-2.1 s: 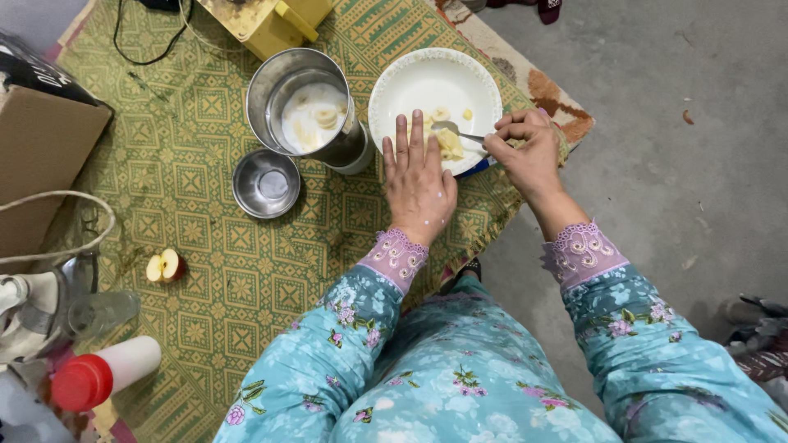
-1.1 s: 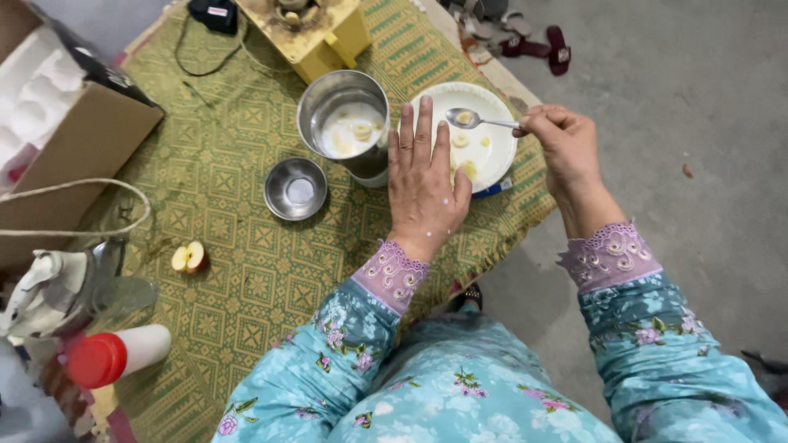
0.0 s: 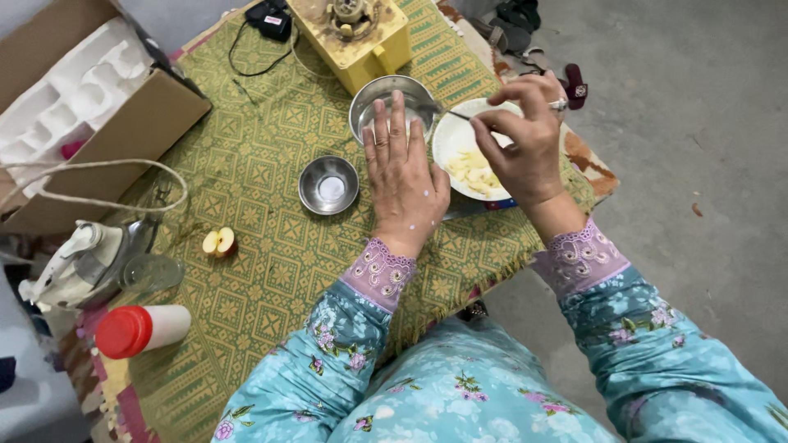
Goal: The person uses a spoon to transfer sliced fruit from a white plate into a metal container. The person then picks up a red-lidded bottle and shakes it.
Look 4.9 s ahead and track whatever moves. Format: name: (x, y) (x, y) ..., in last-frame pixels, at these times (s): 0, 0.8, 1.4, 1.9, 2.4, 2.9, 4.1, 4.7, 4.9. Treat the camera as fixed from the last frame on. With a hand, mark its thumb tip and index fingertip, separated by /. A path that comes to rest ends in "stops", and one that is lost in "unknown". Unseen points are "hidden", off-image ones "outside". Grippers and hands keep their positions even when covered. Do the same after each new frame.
metal spoon: (458, 114) (544, 144) (528, 151) (527, 157) (515, 148) (535, 117) (535, 115) (517, 145) (507, 152)
pale yellow fruit slices: (474, 172) (474, 172) (474, 172) (474, 172) (482, 152) (504, 117) (501, 163) stops
left hand: (434, 164)/(412, 117) (513, 180)/(478, 152) (512, 176)/(476, 154) (510, 172)/(478, 150) (513, 166)/(482, 141) (535, 165)/(504, 116) (489, 182)/(482, 136) (508, 194)/(468, 156) (505, 192)/(465, 154)
right hand: (474, 123)/(483, 125) (558, 152)/(564, 153) (547, 157)/(551, 159) (550, 162)/(553, 163) (533, 150)/(534, 154) (566, 122)/(564, 121) (558, 121)/(564, 124) (536, 153)/(539, 156) (524, 159)/(528, 161)

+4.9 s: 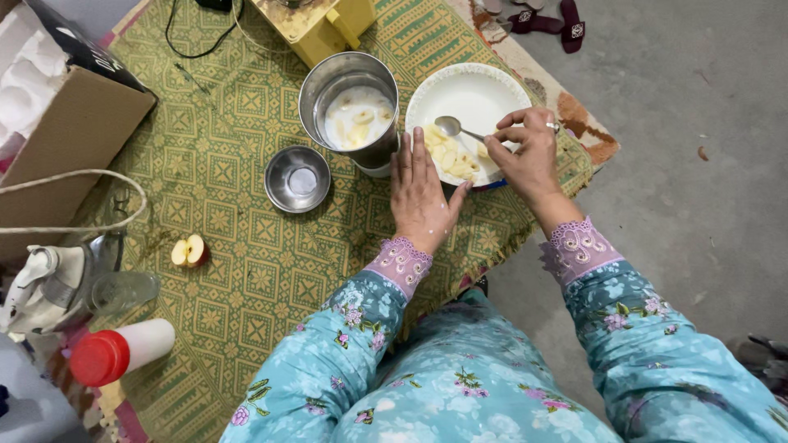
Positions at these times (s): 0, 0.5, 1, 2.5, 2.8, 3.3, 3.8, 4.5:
metal spoon: (469, 133) (460, 146) (467, 142) (478, 113) (483, 129) (455, 155) (441, 156) (450, 129)
pale yellow fruit slices: (453, 155) (453, 155) (440, 141) (436, 175) (436, 175) (436, 175) (436, 175) (407, 128)
left hand: (469, 183)/(421, 142) (462, 178)/(419, 139) (473, 169)/(438, 124) (433, 190)/(405, 140) (442, 193)/(412, 159) (439, 193)/(404, 162) (434, 189)/(401, 161) (441, 198)/(408, 150)
right hand: (489, 140)/(494, 142) (481, 149)/(485, 148) (492, 142)/(491, 145) (503, 112)/(510, 119) (500, 137)/(506, 137) (475, 158)/(481, 162) (462, 157)/(466, 161) (486, 127)/(486, 132)

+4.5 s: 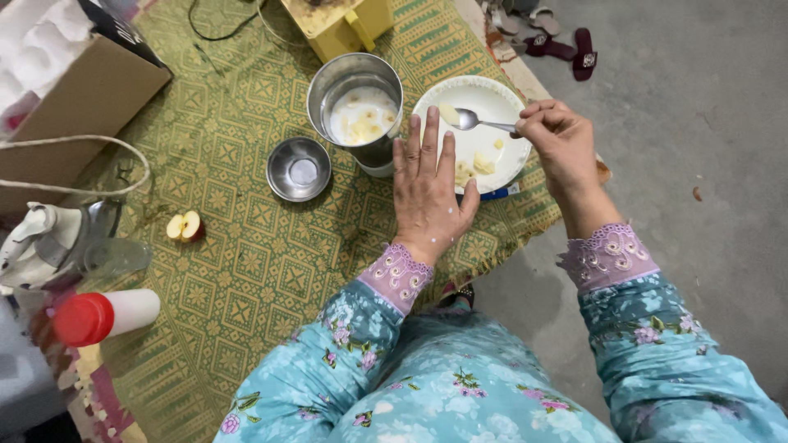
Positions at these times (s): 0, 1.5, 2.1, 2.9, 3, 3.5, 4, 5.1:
metal spoon: (486, 123) (515, 152) (484, 170) (485, 136) (473, 129) (392, 127) (484, 118) (456, 174)
pale yellow fruit slices: (449, 114) (464, 170) (453, 163) (453, 128) (441, 119) (440, 195) (440, 195) (425, 169)
left hand: (471, 184)/(447, 135) (464, 207)/(448, 166) (459, 191)/(445, 163) (466, 190)/(449, 140) (453, 188)/(430, 139) (363, 177)/(324, 125) (436, 198)/(419, 152) (432, 209)/(419, 177)
right hand: (520, 125)/(520, 130) (535, 161)/(542, 158) (504, 176)/(510, 177) (521, 141)/(521, 145) (514, 133)/(514, 137) (412, 134)/(423, 137) (512, 126)/(518, 135) (480, 177)/(483, 180)

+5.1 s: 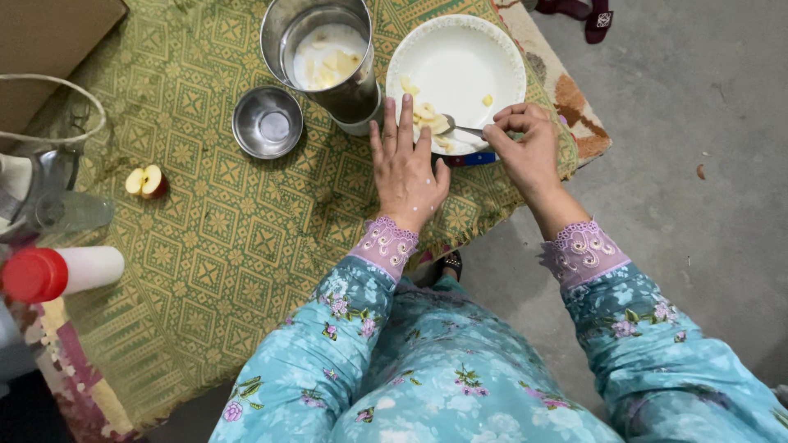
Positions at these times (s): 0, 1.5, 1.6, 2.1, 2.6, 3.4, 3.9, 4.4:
metal spoon: (464, 128) (397, 59) (416, 51) (508, 99) (489, 117) (481, 121) (476, 120) (483, 112)
pale yellow fruit slices: (432, 122) (449, 124) (449, 124) (449, 124) (449, 124) (449, 124) (447, 114) (457, 106)
left hand: (437, 162)/(426, 128) (377, 122)/(347, 69) (389, 122)/(362, 68) (453, 152)/(441, 112) (452, 153)/(430, 111) (450, 149)/(452, 103) (444, 156)/(436, 106) (450, 152)/(449, 96)
right hand: (489, 131)/(492, 136) (420, 72)/(430, 74) (435, 58)/(445, 59) (528, 103)/(536, 109) (512, 127)/(517, 133) (506, 127)/(509, 134) (498, 126)/(502, 131) (514, 118)/(510, 122)

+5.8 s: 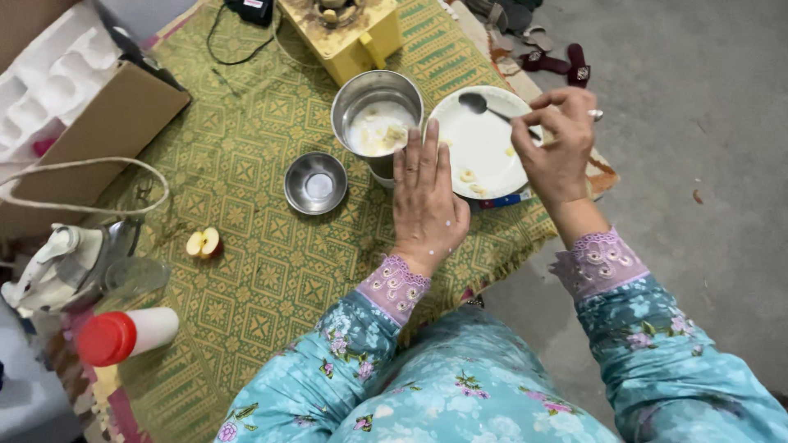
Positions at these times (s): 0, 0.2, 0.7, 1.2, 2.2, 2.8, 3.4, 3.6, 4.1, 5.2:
metal spoon: (496, 113) (499, 137) (471, 155) (470, 164) (486, 123) (434, 117) (489, 143) (484, 139) (478, 147) (482, 153)
pale yellow fruit slices: (469, 180) (469, 180) (469, 180) (469, 180) (455, 111) (471, 181) stops
left hand: (452, 195)/(438, 144) (477, 202)/(448, 162) (478, 189)/(435, 153) (474, 197)/(433, 161) (489, 190)/(453, 135) (419, 163)/(386, 111) (498, 206)/(461, 152) (499, 203)/(454, 140) (486, 199)/(441, 140) (503, 199)/(456, 139)
right hand: (517, 120)/(525, 126) (512, 145)/(519, 150) (492, 164)/(497, 166) (491, 171)/(496, 173) (514, 133)/(516, 136) (454, 127)/(462, 134) (503, 152)/(509, 159) (496, 151)/(504, 157) (493, 158)/(497, 159) (508, 160)/(511, 163)

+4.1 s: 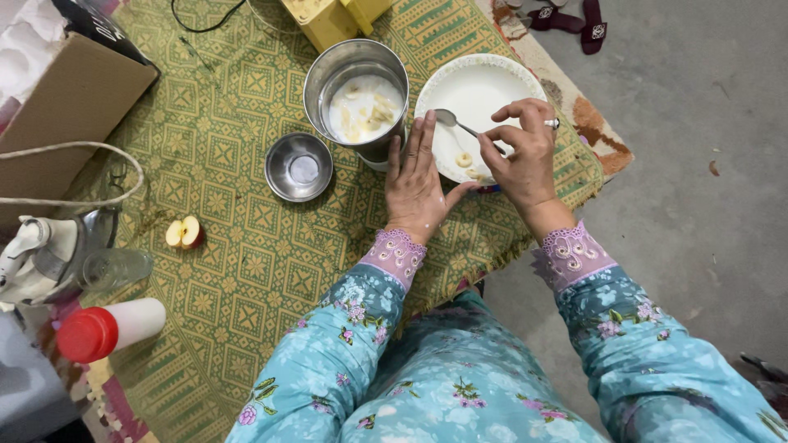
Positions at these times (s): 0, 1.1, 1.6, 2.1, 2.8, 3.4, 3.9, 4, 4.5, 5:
metal spoon: (467, 128) (471, 134) (443, 88) (416, 101) (515, 144) (494, 142) (499, 146) (500, 148) (523, 111) (490, 142)
pale yellow fruit slices: (467, 164) (467, 164) (467, 164) (467, 164) (467, 164) (467, 164) (467, 164) (467, 164) (467, 164) (466, 119)
left hand: (477, 183)/(428, 121) (493, 184)/(442, 120) (455, 172)/(389, 111) (430, 170)/(367, 116) (459, 196)/(421, 159) (462, 197)/(437, 162) (462, 178)/(443, 133) (461, 176)/(444, 129) (469, 167)/(443, 127) (491, 161)/(447, 121)
right hand: (483, 139)/(488, 141) (499, 141)/(502, 144) (480, 96)/(486, 99) (440, 109)/(451, 112) (521, 152)/(531, 155) (508, 152)/(516, 153) (533, 145)/(540, 136) (531, 146)/(538, 138) (542, 121)/(548, 125) (510, 157)/(516, 164)

